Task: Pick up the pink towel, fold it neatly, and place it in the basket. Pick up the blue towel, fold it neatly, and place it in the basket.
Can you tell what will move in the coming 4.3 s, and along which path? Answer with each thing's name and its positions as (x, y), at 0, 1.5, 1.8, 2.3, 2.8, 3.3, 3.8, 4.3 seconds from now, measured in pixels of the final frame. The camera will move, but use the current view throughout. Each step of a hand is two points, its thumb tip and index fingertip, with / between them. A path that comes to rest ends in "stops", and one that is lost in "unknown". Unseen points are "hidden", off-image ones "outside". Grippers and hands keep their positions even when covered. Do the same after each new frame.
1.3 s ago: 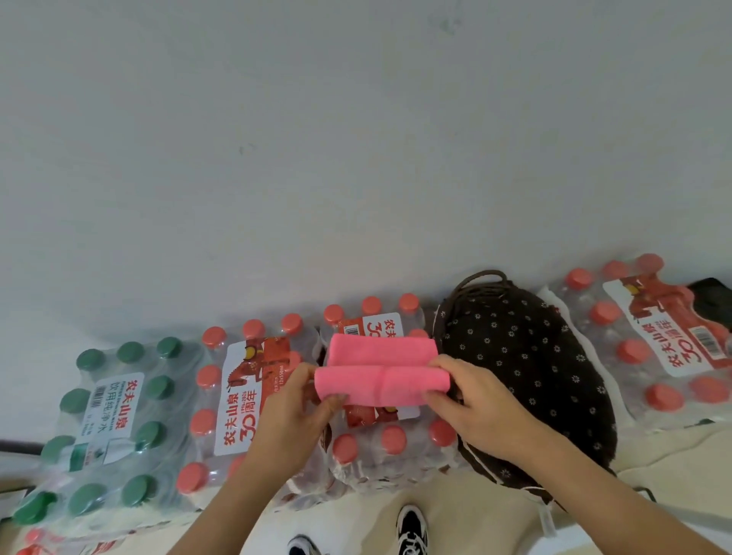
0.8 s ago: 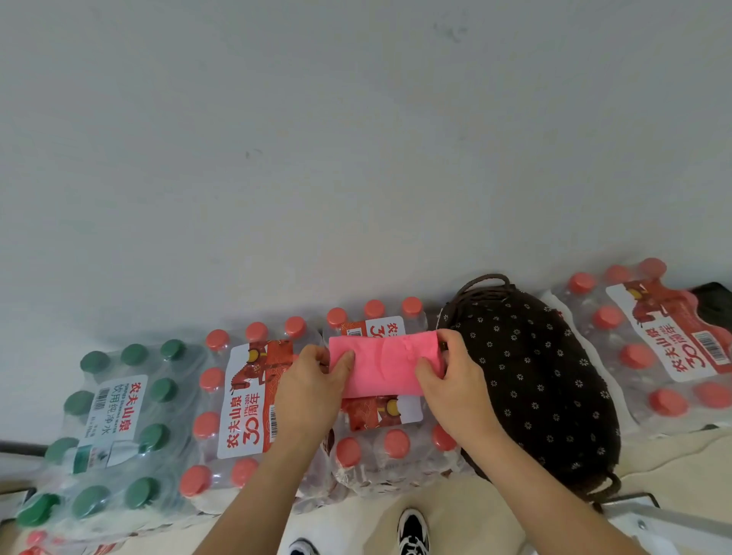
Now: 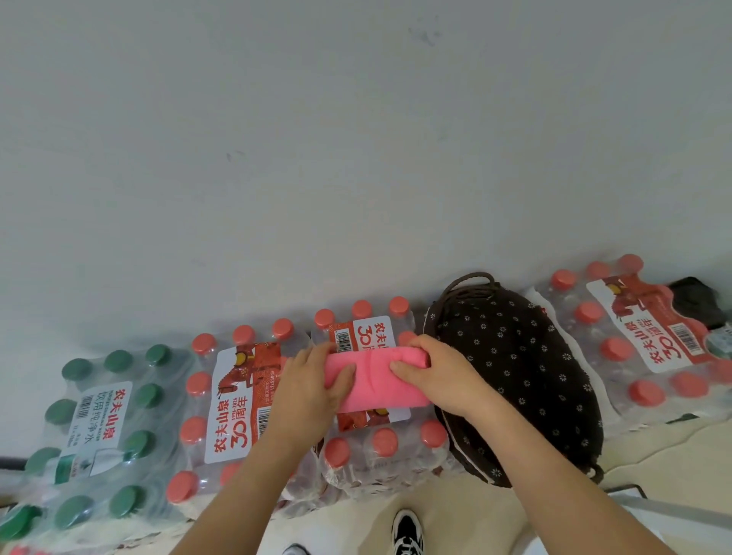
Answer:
pink towel: (375, 379) (493, 331) (489, 329) (492, 315) (483, 328) (480, 331) (422, 368) hidden
left hand: (354, 362)/(339, 346) (463, 344)/(463, 316) (458, 342)/(460, 315) (458, 337)/(461, 327) (456, 348)/(455, 340) (451, 348)/(452, 331) (312, 333)/(296, 377) outside
right hand: (388, 362)/(397, 351) (501, 322)/(496, 314) (491, 328)/(493, 305) (473, 353)/(476, 328) (475, 350)/(495, 322) (488, 336)/(488, 300) (332, 313)/(321, 311) outside

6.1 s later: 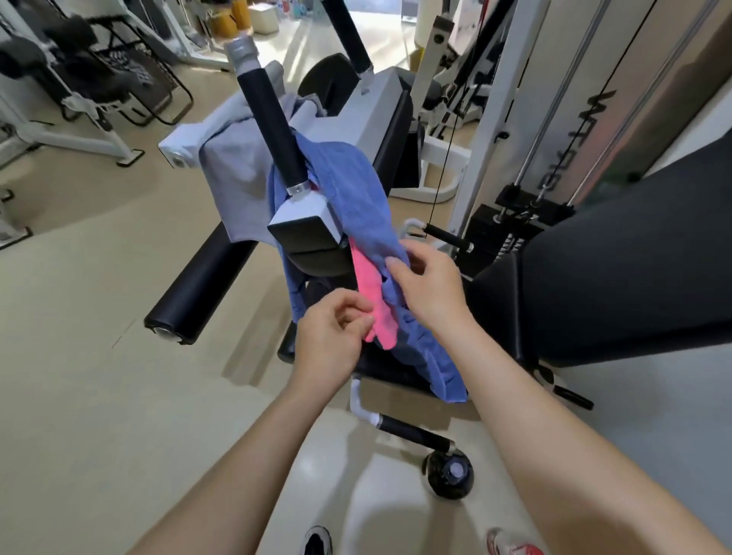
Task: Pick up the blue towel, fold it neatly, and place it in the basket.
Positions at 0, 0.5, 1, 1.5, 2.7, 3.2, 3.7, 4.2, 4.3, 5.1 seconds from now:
blue towel: (360, 212) (431, 250) (443, 224) (542, 377) outside hidden hidden hidden hidden hidden
left hand: (367, 319)/(371, 311) (373, 251)/(371, 222) (427, 83)/(437, 51) (549, 338)/(569, 333) outside unknown

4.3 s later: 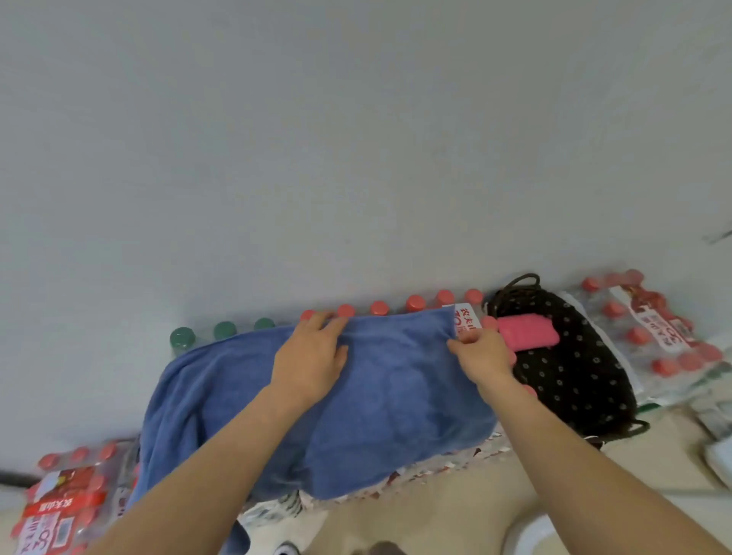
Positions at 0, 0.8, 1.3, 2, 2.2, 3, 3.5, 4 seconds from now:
blue towel: (343, 406) (394, 381) (390, 393) (362, 390) (344, 382) (309, 387) (354, 369) (390, 367)
left hand: (340, 345)/(346, 316) (378, 306)/(377, 305) (368, 337)/(379, 321) (167, 405)/(158, 411) (131, 336)/(138, 330) (118, 417)/(130, 419) (130, 465)/(148, 474) (109, 473)/(114, 455)
right hand: (455, 339)/(456, 342) (495, 292)/(497, 300) (403, 348)/(391, 320) (301, 333)/(308, 342) (302, 304)/(311, 310) (196, 359)/(204, 324) (244, 366)/(241, 345) (317, 393)/(301, 362)

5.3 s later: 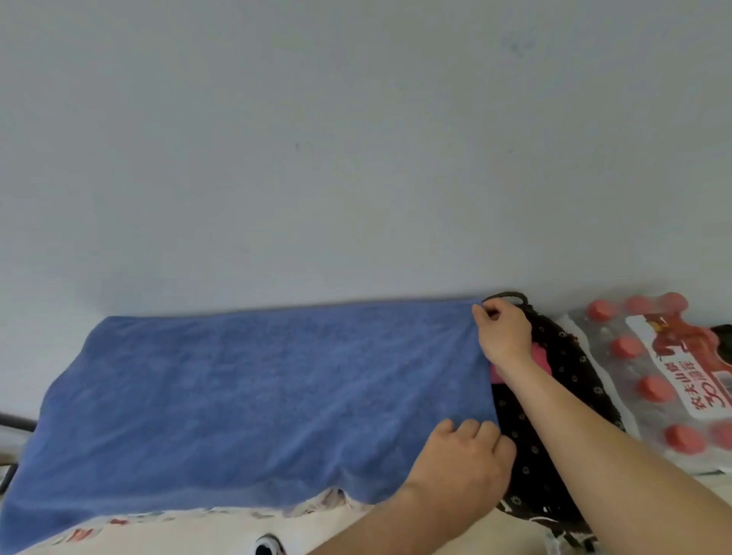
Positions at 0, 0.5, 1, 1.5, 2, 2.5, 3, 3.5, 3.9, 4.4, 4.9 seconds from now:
blue towel: (274, 406) (280, 402) (242, 414) (186, 429) (143, 436) (162, 422) (142, 435) (161, 422) (123, 423) (116, 418) (110, 423)
left hand: (489, 481)/(486, 480) (549, 470)/(502, 472) (419, 473)/(465, 450) (127, 465)/(147, 435) outside (4, 466)/(16, 451) (8, 492)/(14, 491) (72, 350)/(66, 340) (72, 360)/(61, 355) (51, 349)/(44, 348) (39, 339)/(48, 334)
right hand: (477, 305)/(476, 313) (473, 323)/(477, 337) (420, 281)/(407, 269) (191, 271)/(189, 281) (85, 310)/(99, 315) (97, 333)/(91, 327) (96, 343)/(104, 333) (98, 341)/(98, 328) (56, 344)/(49, 356) (61, 341)/(48, 343) (60, 343)/(49, 336)

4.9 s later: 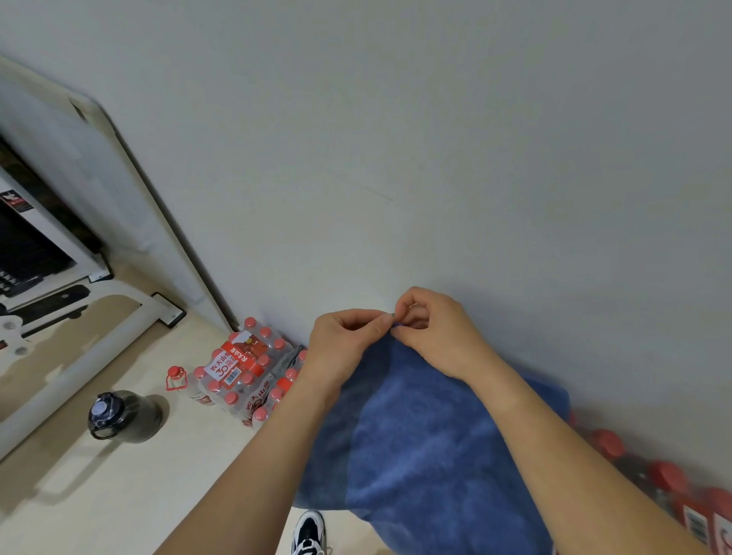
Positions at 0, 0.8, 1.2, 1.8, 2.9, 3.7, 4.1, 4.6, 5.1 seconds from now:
blue towel: (423, 446) (429, 448) (323, 345) (414, 408) outside outside outside outside outside
left hand: (388, 318)/(393, 316) (324, 291)/(331, 297) (99, 240)/(109, 247) (403, 521)/(413, 522) outside (580, 406)/(574, 408) (588, 402)/(574, 401) (675, 315)/(680, 321) (635, 536)/outside
right hand: (394, 327)/(398, 321) (495, 392)/(525, 401) (405, 228)/(422, 255) (535, 391)/(503, 392) outside outside outside outside outside

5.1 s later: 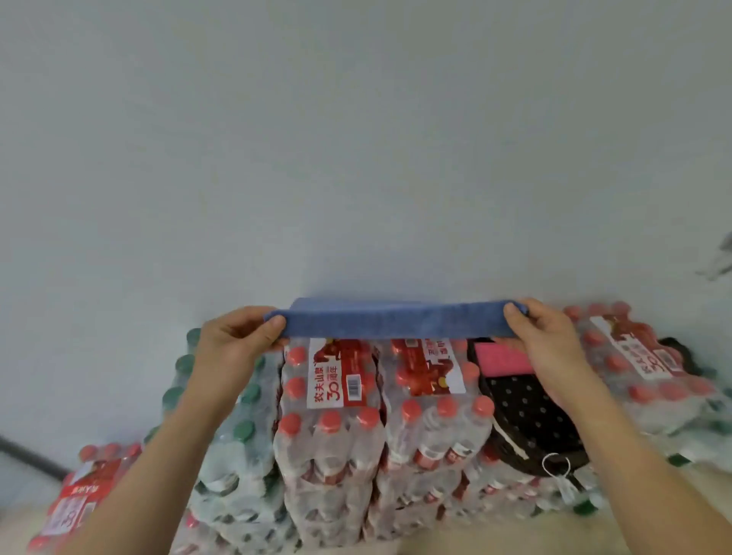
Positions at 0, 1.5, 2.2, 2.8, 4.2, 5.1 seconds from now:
blue towel: (389, 319) (386, 390) (383, 367) (379, 366) (382, 368) (410, 324)
left hand: (277, 319)/(286, 313) (290, 414)/(294, 419) (300, 336)/(298, 341) (300, 333)/(293, 340) (326, 351)/(317, 340) (320, 275)/(320, 279)
right hand: (505, 308)/(491, 310) (498, 408)/(492, 407) (458, 326)/(456, 332) (451, 327)/(452, 323) (440, 337)/(422, 327) (498, 286)/(497, 277)

